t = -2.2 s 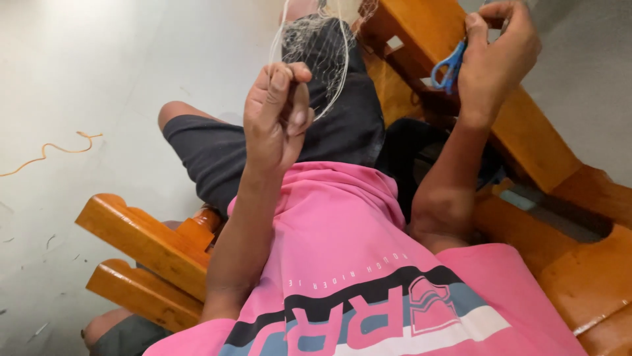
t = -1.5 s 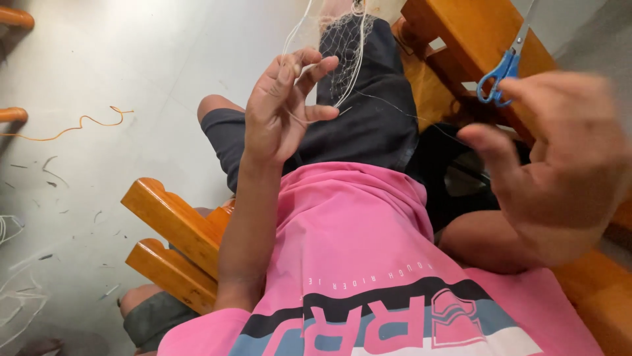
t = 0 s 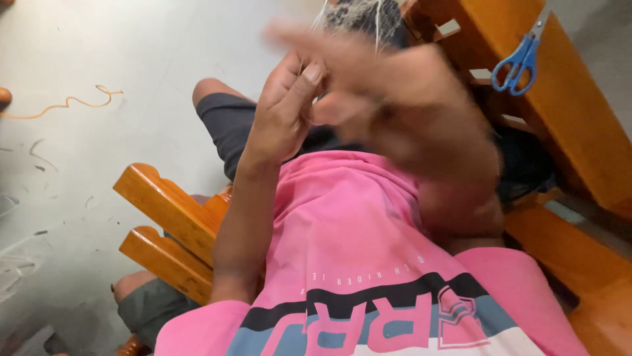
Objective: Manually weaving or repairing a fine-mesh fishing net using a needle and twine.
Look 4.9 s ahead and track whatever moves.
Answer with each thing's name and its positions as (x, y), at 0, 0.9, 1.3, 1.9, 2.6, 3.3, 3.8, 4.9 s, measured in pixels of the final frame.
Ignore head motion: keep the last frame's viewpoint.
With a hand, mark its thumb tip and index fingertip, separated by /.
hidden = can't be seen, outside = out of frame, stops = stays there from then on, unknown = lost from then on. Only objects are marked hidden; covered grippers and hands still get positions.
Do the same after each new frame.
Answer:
fine-mesh fishing net with white edge cord: (357, 18) (375, 52) (380, 62) (387, 62) (404, 25) (401, 23) (385, 29) (350, 13)
thin wooden netting needle: hidden (444, 75) (451, 83) (465, 83) (503, 73) (424, 82) (267, 215) hidden
left hand: (325, 95)/(324, 78) (361, 101)/(365, 84) (369, 112)/(372, 112) (364, 117)/(366, 125) (365, 126)/(365, 133) (366, 129)/(367, 136) (345, 129)/(338, 127) (308, 127)/(290, 115)
right hand: (310, 102)/(290, 67) (386, 100)/(408, 31) (392, 113)/(413, 39) (408, 103)/(426, 50) (430, 76)/(447, 83) (393, 91)/(395, 84) (261, 251)/(243, 239) (213, 273)/(179, 260)

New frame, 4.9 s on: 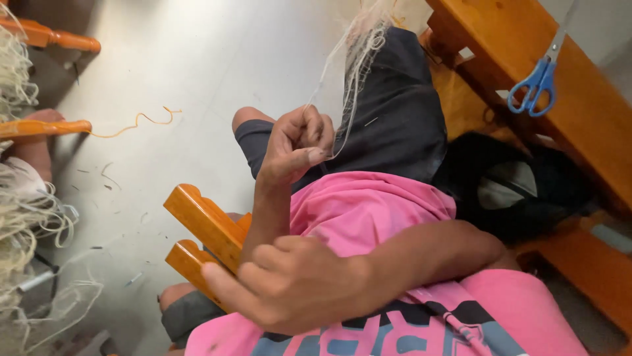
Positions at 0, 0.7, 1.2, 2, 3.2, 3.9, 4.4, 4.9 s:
fine-mesh fishing net with white edge cord: (357, 54) (341, 69) (341, 76) (328, 78) (354, 68) (373, 78) stops
thin wooden netting needle: hidden hidden (376, 122) (357, 130) (573, 163) (406, 218) (397, 227) (376, 243)
left hand: (323, 153)/(308, 142) (235, 159)/(314, 154) (256, 207)/(327, 162) (248, 212)/(319, 160) (337, 144)/(325, 144) (350, 164)/(345, 166) (350, 166)/(343, 169) (362, 166)/(342, 169)
right hand: (236, 280)/(209, 266) (366, 142)/(346, 136) (359, 119)/(380, 121) (339, 132)/(368, 128) (504, 160)/(482, 168) (409, 192)/(368, 189) (384, 200)/(364, 203) (353, 211)/(341, 210)

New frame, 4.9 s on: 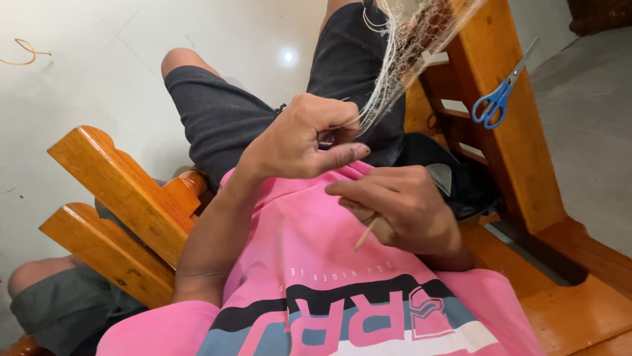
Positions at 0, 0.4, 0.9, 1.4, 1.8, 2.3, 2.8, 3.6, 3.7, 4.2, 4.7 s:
fine-mesh fishing net with white edge cord: (405, 51) (421, 24) (397, 12) (378, 40) (381, 44) (410, 42) (405, 46) (385, 45) stops
thin wooden netting needle: (370, 229) (370, 241) (390, 169) (405, 117) (404, 118) (425, 113) (428, 120) (433, 193) (433, 205) (372, 182) (407, 85)
left hand: (365, 146)/(339, 145) (366, 136)/(339, 152) (347, 118)/(338, 122) (327, 97)/(330, 98) (332, 90)/(335, 87) (368, 111)/(376, 91) (370, 74)/(384, 71) (357, 79)/(364, 79) (360, 82)/(369, 83) (356, 86)/(355, 94) (352, 83)/(360, 95)
right hand: (347, 193)/(335, 191) (350, 210)/(325, 206) (395, 132)/(390, 125) (357, 115)/(357, 108) (371, 122)/(368, 119) (378, 114)/(379, 106) (377, 126)/(385, 116) (399, 154)/(396, 146) (386, 179)/(377, 165) (350, 182)/(346, 145) (407, 75)/(415, 78)

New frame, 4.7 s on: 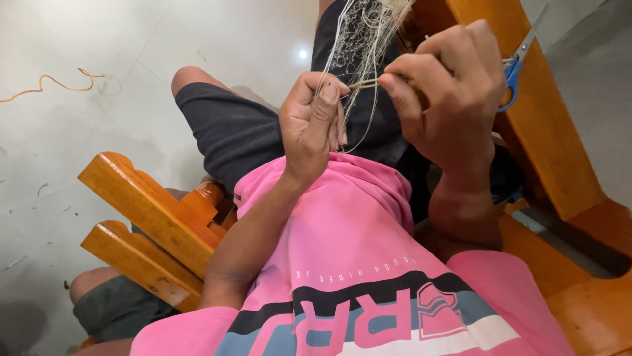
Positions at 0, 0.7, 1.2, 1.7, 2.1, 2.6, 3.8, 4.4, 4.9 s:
fine-mesh fishing net with white edge cord: (362, 40) (364, 45) (365, 47) (369, 34) (365, 42) (356, 38) (359, 45) (369, 33) (412, 37)
thin wooden netting needle: (385, 81) (387, 89) (386, 93) (345, 98) (291, 185) hidden (261, 301) (372, 178) (441, 102)
left hand: (330, 85)/(342, 95) (330, 91)/(344, 100) (331, 90)/(345, 99) (338, 97)/(346, 104) (337, 89)/(345, 98) (324, 82)/(331, 89) (338, 102)/(339, 92) (314, 91)/(338, 88) (357, 87)/(370, 92)
right hand: (381, 72)/(394, 71) (379, 78)/(386, 83) (382, 84)/(385, 91) (364, 97)/(351, 74) (310, 158)/(337, 169) (351, 191)/(351, 181) (243, 270)/(229, 266) (384, 114)/(369, 86) (390, 143)/(403, 131)

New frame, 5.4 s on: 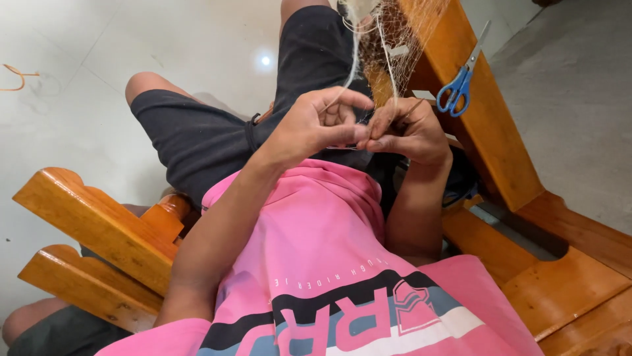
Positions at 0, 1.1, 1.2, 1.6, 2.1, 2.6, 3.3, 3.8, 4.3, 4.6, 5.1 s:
fine-mesh fishing net with white edge cord: (387, 54) (378, 61) (380, 60) (386, 56) (387, 53) (400, 45) (368, 63) (363, 60) (360, 64) (359, 60) (356, 58)
left hand: (364, 133)/(368, 110) (351, 115)/(363, 100) (348, 103)/(362, 90) (356, 89)/(371, 81) (345, 82)/(363, 85) (374, 73)/(383, 86) (329, 99)/(337, 105) (320, 104)/(327, 105) (321, 106)/(321, 105) (315, 104)/(321, 103) (321, 118)/(327, 105)
right hand: (363, 150)/(374, 139) (367, 157)/(374, 147) (367, 158)/(374, 148) (367, 156)/(374, 147) (367, 162)/(373, 152) (372, 167)/(377, 158) (368, 165)/(374, 155) (365, 164)/(371, 153) (369, 158)/(375, 146) (368, 156)/(372, 145) (363, 144)/(369, 132)

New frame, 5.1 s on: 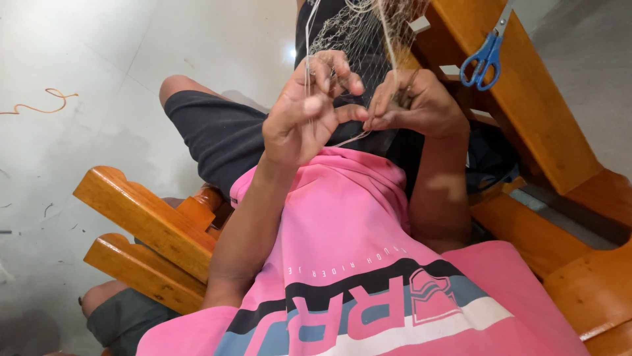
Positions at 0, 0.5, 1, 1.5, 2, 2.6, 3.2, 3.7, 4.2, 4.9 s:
fine-mesh fishing net with white edge cord: (355, 38) (350, 37) (332, 38) (339, 23) (339, 3) outside (356, 1) outside outside (326, 7)
thin wooden netting needle: (403, 99) (393, 93) (381, 84) (365, 73) (335, 81) (292, 80) (202, 180) (278, 147) (354, 114) (409, 122)
left hand: (319, 103)/(325, 89) (334, 113)/(315, 91) (272, 174)/(300, 88) (262, 181)/(307, 91) (207, 151)/(306, 98) (220, 119)/(290, 51) (318, 119)/(308, 98) (302, 166)/(272, 85) (306, 164)/(282, 84) (318, 92)/(284, 77)
right hand: (373, 128)/(378, 115) (386, 242)/(358, 234) (412, 208)/(358, 210) (361, 56)/(377, 70) (346, 74)/(348, 68) (311, 76)/(287, 59) (62, 296)/(62, 294) (367, 111)/(352, 102) (334, 108)/(330, 105) (413, 124)/(379, 117)

